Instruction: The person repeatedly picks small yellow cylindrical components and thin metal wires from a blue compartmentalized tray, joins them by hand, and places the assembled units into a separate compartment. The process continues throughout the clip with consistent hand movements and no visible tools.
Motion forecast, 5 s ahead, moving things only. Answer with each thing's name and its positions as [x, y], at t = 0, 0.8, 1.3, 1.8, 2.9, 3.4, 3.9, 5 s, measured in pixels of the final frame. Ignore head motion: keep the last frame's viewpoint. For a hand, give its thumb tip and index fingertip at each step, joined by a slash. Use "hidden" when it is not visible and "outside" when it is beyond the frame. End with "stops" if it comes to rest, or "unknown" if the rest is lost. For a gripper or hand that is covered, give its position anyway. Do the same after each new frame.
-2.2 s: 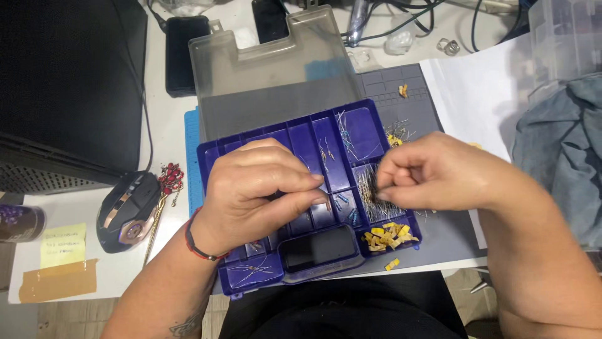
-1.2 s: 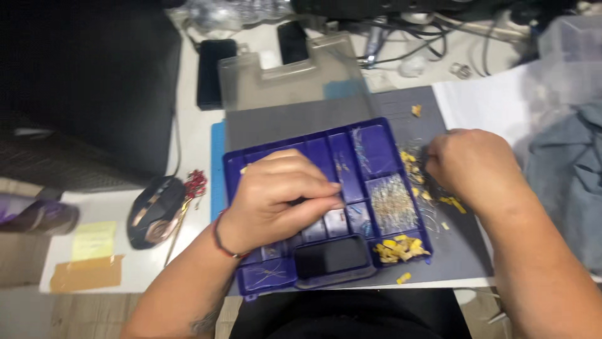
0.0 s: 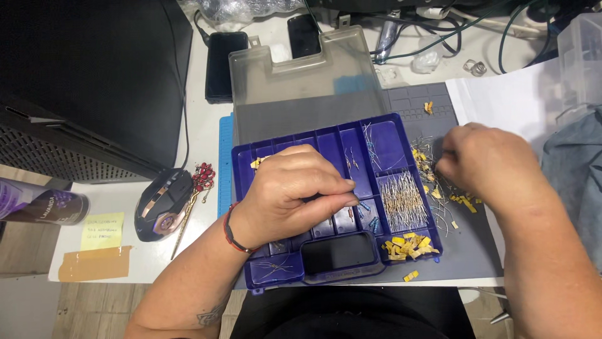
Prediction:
small blue resistor with wire leads: hidden hidden [364, 193] [360, 195] [359, 197] [363, 202] [371, 209] [372, 206]
left hand: [357, 200]/[350, 191] [370, 227]/[369, 197] [355, 197]/[364, 190] [357, 199]/[355, 200] [357, 199]/[356, 203] [356, 206]/[358, 208] [366, 219]/[362, 201] [351, 197]/[347, 206]
right hand: [444, 162]/[451, 152] [380, 187]/[380, 184] [376, 186]/[382, 183] [371, 196]/[369, 189] [367, 203]/[363, 192] [373, 206]/[372, 202] [377, 213]/[383, 210] [392, 208]/[403, 206]

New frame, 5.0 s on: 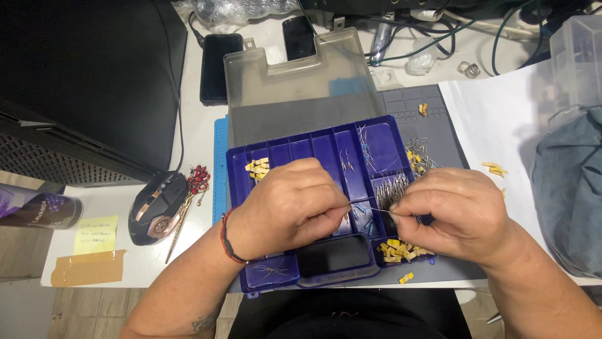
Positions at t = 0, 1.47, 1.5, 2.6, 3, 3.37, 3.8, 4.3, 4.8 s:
small blue resistor with wire leads: [369, 208] [366, 219] [365, 219] [389, 160] [365, 147] [363, 146] hidden hidden hidden
left hand: [347, 199]/[343, 209] [357, 219]/[353, 218] [357, 219]/[354, 218] [338, 169]/[339, 150] [338, 168]/[339, 151] stops
right hand: [389, 211]/[399, 209] [380, 219]/[383, 217] [381, 220]/[384, 218] [397, 175]/[400, 163] [374, 153]/[374, 147] [383, 137]/[370, 126] [381, 139]/[360, 134] [370, 152]/[368, 154] [365, 152]/[371, 146]

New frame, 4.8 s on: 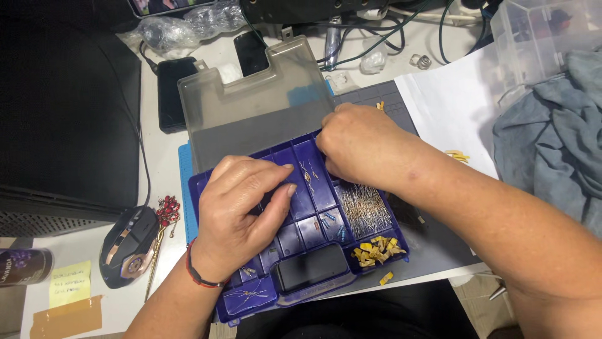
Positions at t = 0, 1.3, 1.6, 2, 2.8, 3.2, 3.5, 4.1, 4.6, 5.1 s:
small blue resistor with wire leads: hidden hidden hidden [335, 152] [339, 146] [343, 148] [338, 147] [329, 158] [302, 189] [299, 201]
left hand: [292, 185]/[291, 172] [291, 181]/[289, 171] [291, 182]/[289, 171] [293, 184]/[290, 170] [297, 187]/[295, 174] [297, 188]/[294, 175] [297, 188]/[294, 175] [298, 189]/[293, 175] [304, 198]/[305, 194] [299, 208]/[295, 212]
right hand: [332, 158]/[338, 150] [333, 157]/[340, 155] [336, 164]/[340, 157] [348, 159]/[345, 155] [350, 153]/[340, 148] [351, 155]/[340, 144] [343, 155]/[335, 139] [339, 166]/[332, 145] [316, 194]/[307, 180] [308, 202]/[310, 200]

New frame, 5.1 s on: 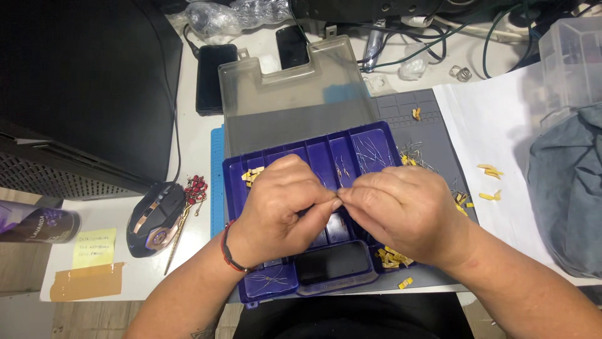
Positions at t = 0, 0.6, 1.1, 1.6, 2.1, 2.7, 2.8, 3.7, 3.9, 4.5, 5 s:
small blue resistor with wire leads: [337, 194] [348, 205] [387, 149] hidden hidden hidden hidden hidden hidden hidden hidden
small blue resistor with wire leads: hidden hidden hidden hidden hidden hidden hidden hidden [367, 174] [351, 209] [348, 211]
left hand: [339, 200]/[333, 203] [339, 207]/[333, 213] [327, 186]/[326, 187] [326, 185]/[324, 187] [326, 183]/[326, 184] [327, 184]/[323, 185] [327, 183]/[325, 185] [330, 187]/[327, 186] [351, 211]/[344, 171] [344, 211]/[341, 212] [337, 211]/[328, 219]
right hand: [345, 196]/[346, 194] [364, 202]/[373, 202] [404, 163]/[408, 163] [366, 169]/[370, 167] [382, 152]/[372, 150] [376, 159]/[378, 162] [374, 156]/[375, 158] [401, 151]/[402, 147] [383, 177]/[381, 168] [360, 211]/[367, 206] [366, 222]/[361, 204]

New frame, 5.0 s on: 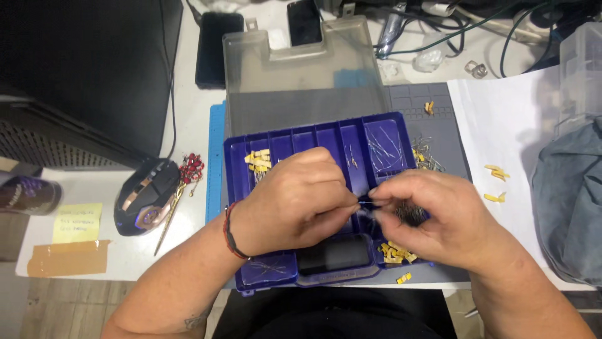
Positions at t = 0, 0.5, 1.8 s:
small blue resistor with wire leads: [364, 202] [368, 211] [386, 146]
left hand: [357, 202]/[345, 209] [364, 214]/[349, 216] [349, 176]/[342, 183]
right hand: [379, 215]/[376, 196] [380, 213]/[385, 210] [396, 150]/[392, 151]

